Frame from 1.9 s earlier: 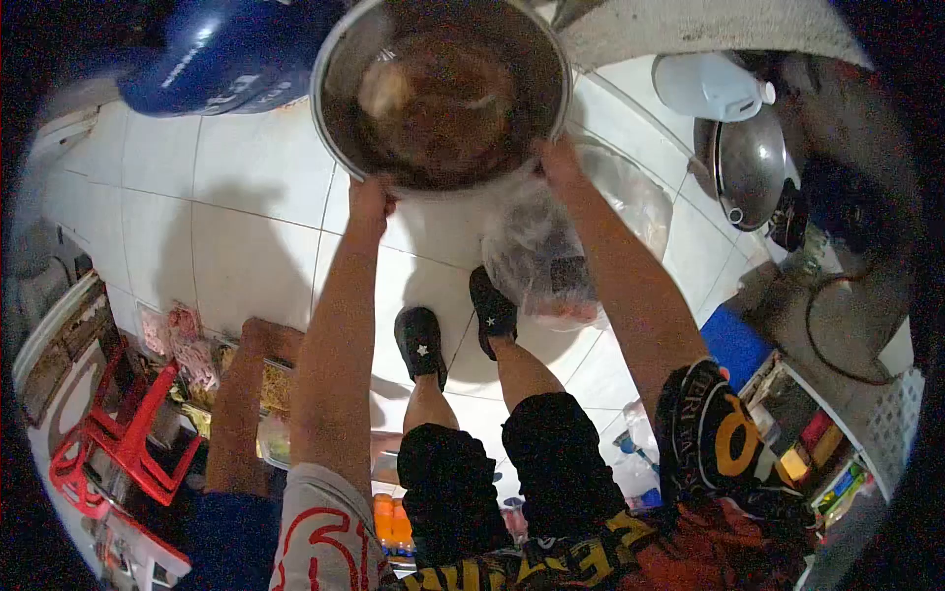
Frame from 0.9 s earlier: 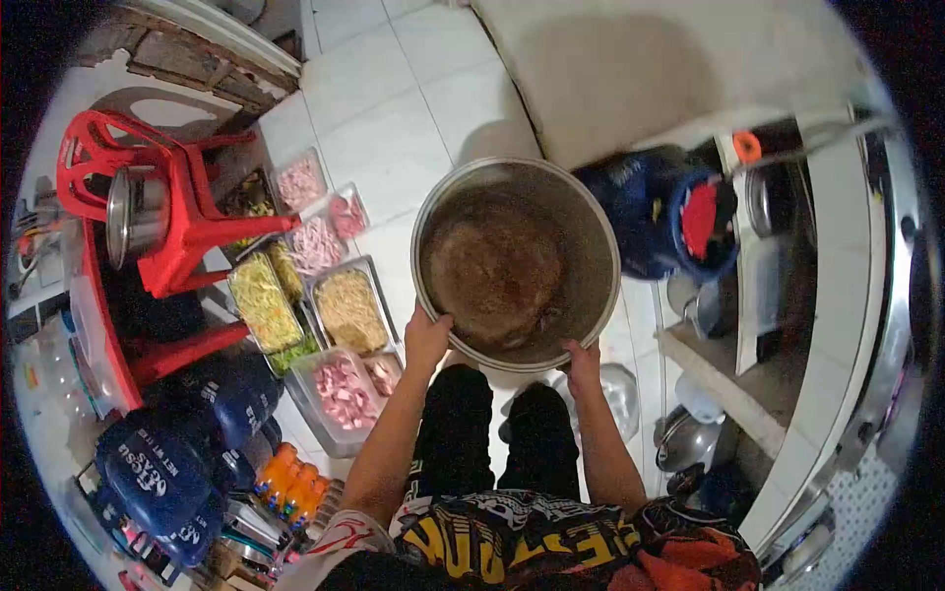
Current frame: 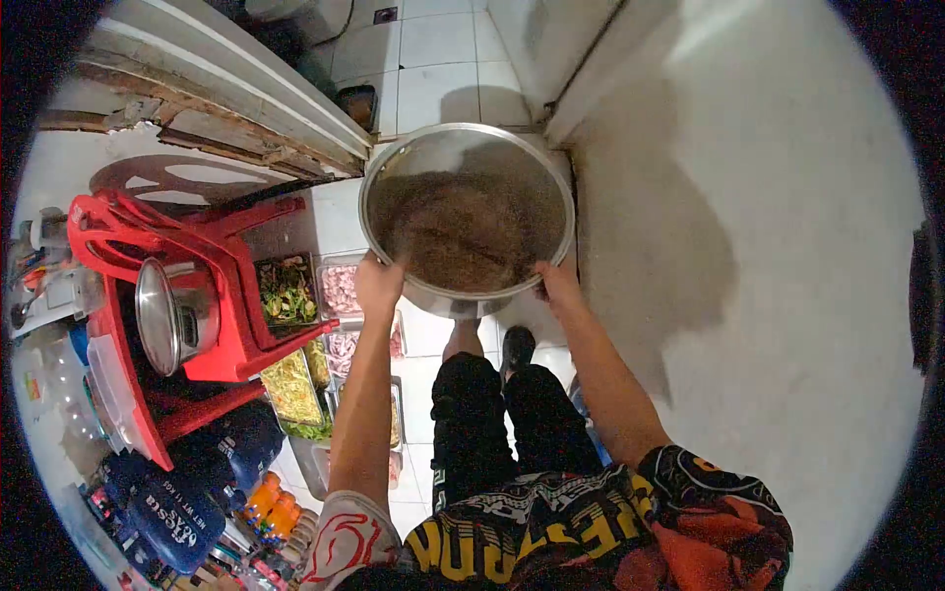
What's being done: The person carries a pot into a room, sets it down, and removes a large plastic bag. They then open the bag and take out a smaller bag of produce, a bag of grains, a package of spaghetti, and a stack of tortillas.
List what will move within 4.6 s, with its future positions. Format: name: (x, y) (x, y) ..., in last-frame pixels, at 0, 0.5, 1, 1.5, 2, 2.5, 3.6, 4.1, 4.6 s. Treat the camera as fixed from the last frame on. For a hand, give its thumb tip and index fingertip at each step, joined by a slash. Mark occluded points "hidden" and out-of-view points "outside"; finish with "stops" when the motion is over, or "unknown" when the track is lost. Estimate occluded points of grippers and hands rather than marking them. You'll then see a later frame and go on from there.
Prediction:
large metal pot: (467, 217) (420, 95) (419, 46) (404, 33) (380, 16) outside outside (633, 132) (621, 390)
left hand: (404, 262)/(384, 252) (372, 94)/(345, 85) (401, 58)/(373, 51) (398, 25)/(375, 18) (427, 97)/(420, 93) (431, 81)/(425, 79) (386, 49)/(385, 78) (529, 118)/(522, 171) (580, 356)/(576, 359)
right hand: (536, 263)/(545, 253) (486, 98)/(483, 111) (423, 72)/(436, 65) (409, 23)/(418, 30) outside/(418, 6) outside (436, 19)/(435, 15) (577, 217)/(585, 206) (564, 410)/(576, 402)

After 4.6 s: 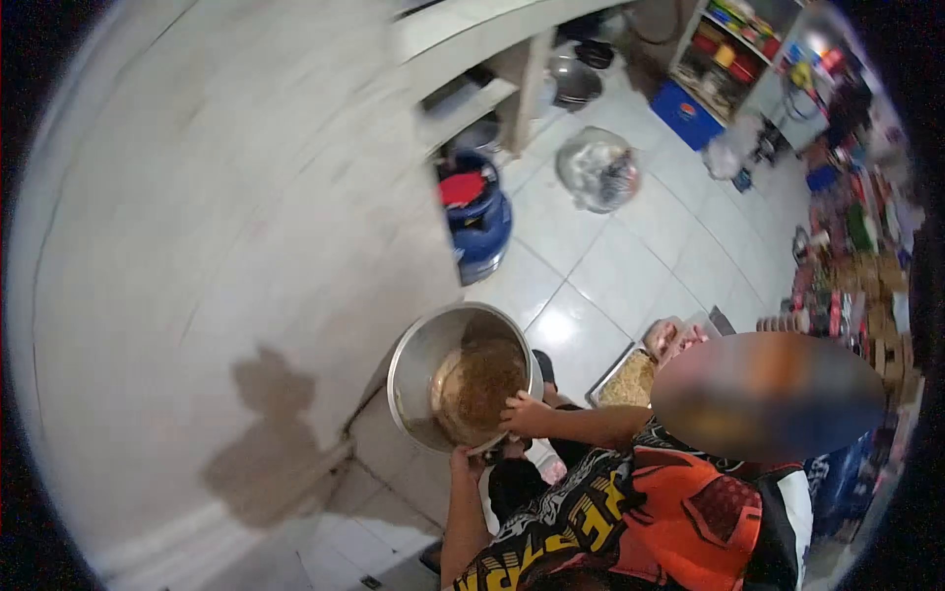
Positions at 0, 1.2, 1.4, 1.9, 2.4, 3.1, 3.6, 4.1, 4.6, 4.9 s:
large metal pot: (464, 378) (650, 122) (664, 101) (658, 73) (636, 55) (573, 66) (581, 76) stops
left hand: (465, 442)/(470, 444) (634, 124)/(632, 127) (648, 103)/(644, 109) (649, 111)/(641, 116) (657, 131)/(651, 137) (639, 134)/(634, 138) (645, 145)/(641, 150) (596, 166)/(588, 165) (595, 151)/(590, 156) (605, 147)/(603, 152)
right hand: (518, 432)/(504, 427) (677, 161)/(674, 161) (693, 136)/(692, 136) (682, 84)/(680, 86) (658, 64)/(657, 65) (586, 59)/(583, 62) (605, 74)/(603, 80) (633, 157)/(619, 152) (630, 142)/(625, 141) (633, 132)/(630, 131)

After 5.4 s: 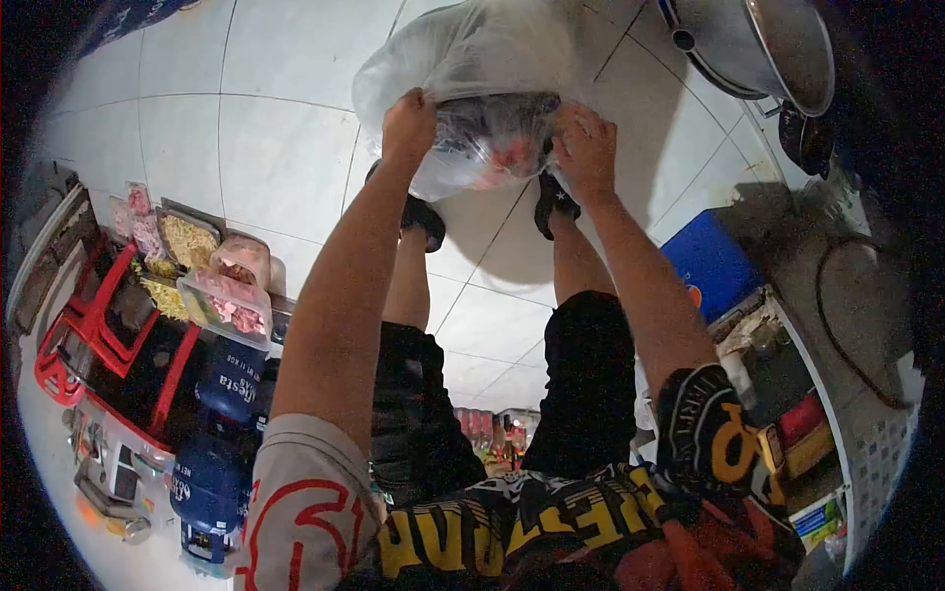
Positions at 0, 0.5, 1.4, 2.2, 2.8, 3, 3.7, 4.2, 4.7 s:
large clear plastic bag: (472, 92) (483, 101) (421, 322) (384, 464) (378, 456) (376, 426) (396, 401) (401, 382) (403, 391)
small bag of tomatoes and vegetables: (495, 136) (486, 130) (518, 348) (426, 426) (387, 420) (387, 396) (410, 362) stops
small bag of green grains: hidden hidden hidden (393, 426) (397, 442) (393, 417) hidden hidden (414, 388)
bagged stack of pale tortillas: (524, 41) (523, 50) (386, 140) (335, 405) (353, 422) (357, 400) (371, 370) stops
left hand: (427, 94)/(424, 100) (417, 81)/(411, 91) (325, 466)/(340, 440) (399, 497)/(409, 491) (391, 478)/(396, 470) (387, 454)/(392, 447) (382, 407)/(375, 415) (383, 405)/(381, 402) (399, 422)/(387, 420)
right hand: (557, 140)/(563, 121) (593, 135)/(597, 130) (701, 331)/(709, 287) (355, 475)/(359, 484) (347, 457)/(347, 455) (350, 416)/(349, 414) (385, 409)/(382, 408) (374, 388)/(369, 386) (366, 406)/(371, 410)

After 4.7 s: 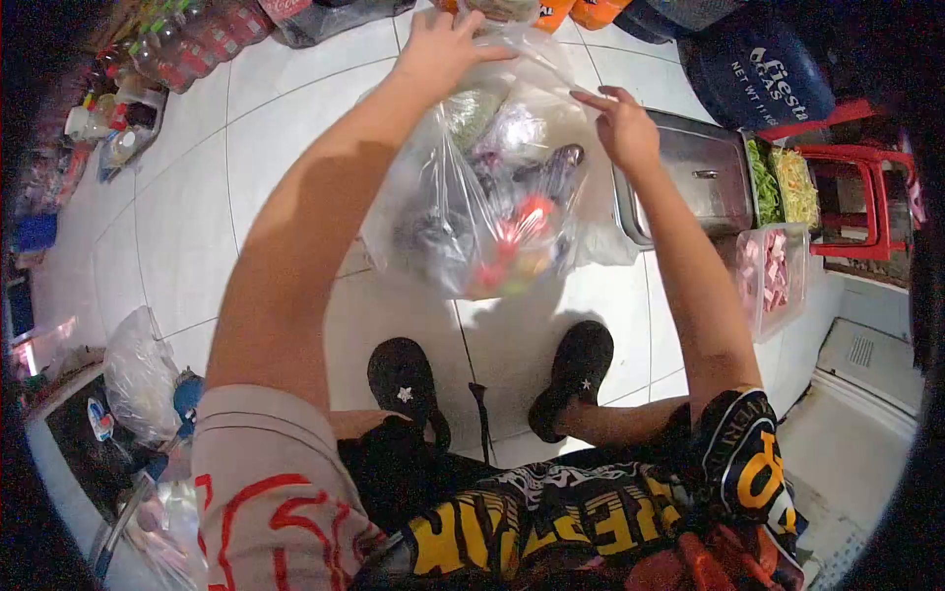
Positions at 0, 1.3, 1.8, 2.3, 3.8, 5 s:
large clear plastic bag: (487, 170) (471, 192) (471, 192) (464, 194) (489, 171) (527, 169)
small bag of tomatoes and vegetables: (495, 222) (495, 222) (495, 222) (491, 216) (744, 43) (651, 43)
left hand: (460, 51)/(509, 48) (336, 296)/(312, 251) (398, 278)/(409, 255) (337, 255)/(328, 193) (407, 268)/(397, 225) (442, 200)/(455, 159)
right hand: (606, 120)/(579, 93) (618, 215)/(614, 176) (508, 230)/(485, 224) (392, 248)/(382, 216) unknown

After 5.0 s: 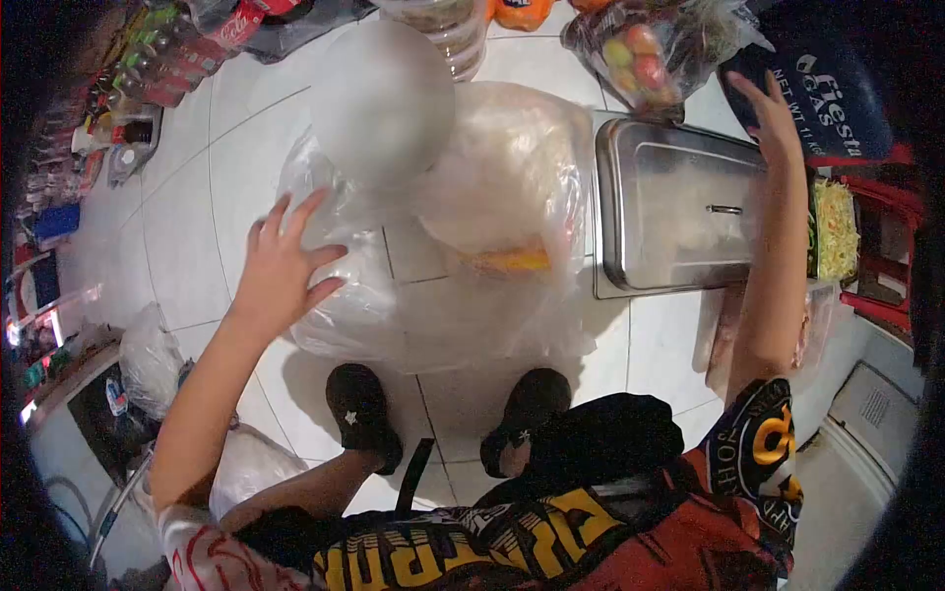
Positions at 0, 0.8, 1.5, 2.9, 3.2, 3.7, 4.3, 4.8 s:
large clear plastic bag: (436, 236) (422, 220) (399, 227) (346, 309) (357, 297) (357, 306) (373, 289) (376, 287)
small bag of green grains: hidden (363, 186) (379, 209) (649, 122) (557, 72) (540, 75) stops
left hand: (328, 286)/(340, 238) (316, 166)/(302, 120) (275, 236)/(242, 169) (170, 362)/(175, 335) (199, 397)/(193, 346) (277, 346)/(278, 277) (296, 192)/(294, 192) (329, 152)/(319, 142)
right hand: (731, 76)/(768, 76) (360, 184)/(350, 166) (348, 175)/(351, 160) (754, 98)/(726, 107) (621, 47)/(598, 54) (533, 92)/(594, 66) (472, 128)/(512, 81) (369, 289)/(338, 260)

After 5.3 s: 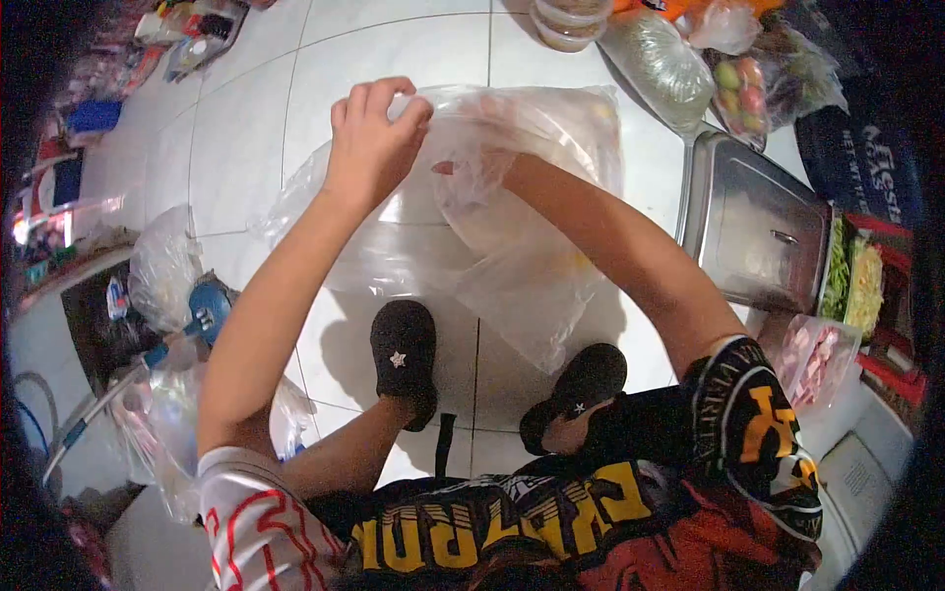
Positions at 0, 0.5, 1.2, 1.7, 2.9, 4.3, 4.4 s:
large clear plastic bag: (465, 222) (467, 221) (373, 261) (287, 216) (111, 159) outside (641, 25)
bagged stack of pale tortillas: (524, 185) (533, 207) (461, 366) (271, 585) (570, 171) stops
left hand: (417, 133)/(424, 105) (451, 126)/(506, 108) (494, 128)/(510, 125) (584, 241)/(634, 178) unknown
right hand: (452, 164)/(437, 130) (493, 197)/(483, 164) (525, 446)/(604, 414) unknown

